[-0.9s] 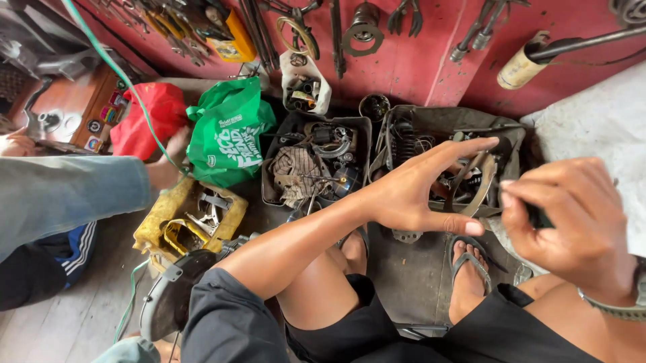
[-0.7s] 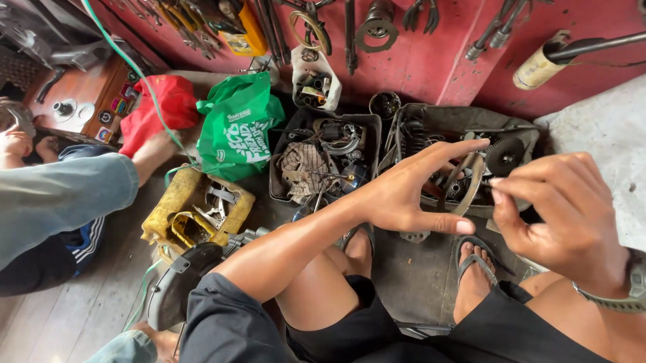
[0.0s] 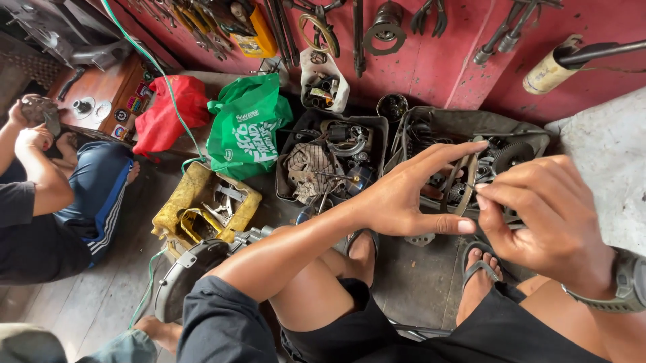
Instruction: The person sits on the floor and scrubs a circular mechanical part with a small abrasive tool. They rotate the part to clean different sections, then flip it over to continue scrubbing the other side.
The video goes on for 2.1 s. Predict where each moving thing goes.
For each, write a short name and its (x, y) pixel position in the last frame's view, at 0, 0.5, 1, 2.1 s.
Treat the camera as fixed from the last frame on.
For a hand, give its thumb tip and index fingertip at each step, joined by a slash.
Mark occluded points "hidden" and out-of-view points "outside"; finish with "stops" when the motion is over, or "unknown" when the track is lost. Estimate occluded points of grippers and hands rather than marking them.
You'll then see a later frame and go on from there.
curved metal mechanical part: (461, 185) (452, 172) (454, 177) (421, 181)
small abrasive tool: (474, 188) (499, 164) (469, 199) (431, 207)
left hand: (465, 232)/(478, 144) (448, 218)/(463, 135) (445, 230)/(465, 140) (420, 231)/(433, 149)
right hand: (488, 194)/(486, 190) (514, 171)/(516, 171) (476, 208)/(481, 197) (440, 218)/(444, 208)

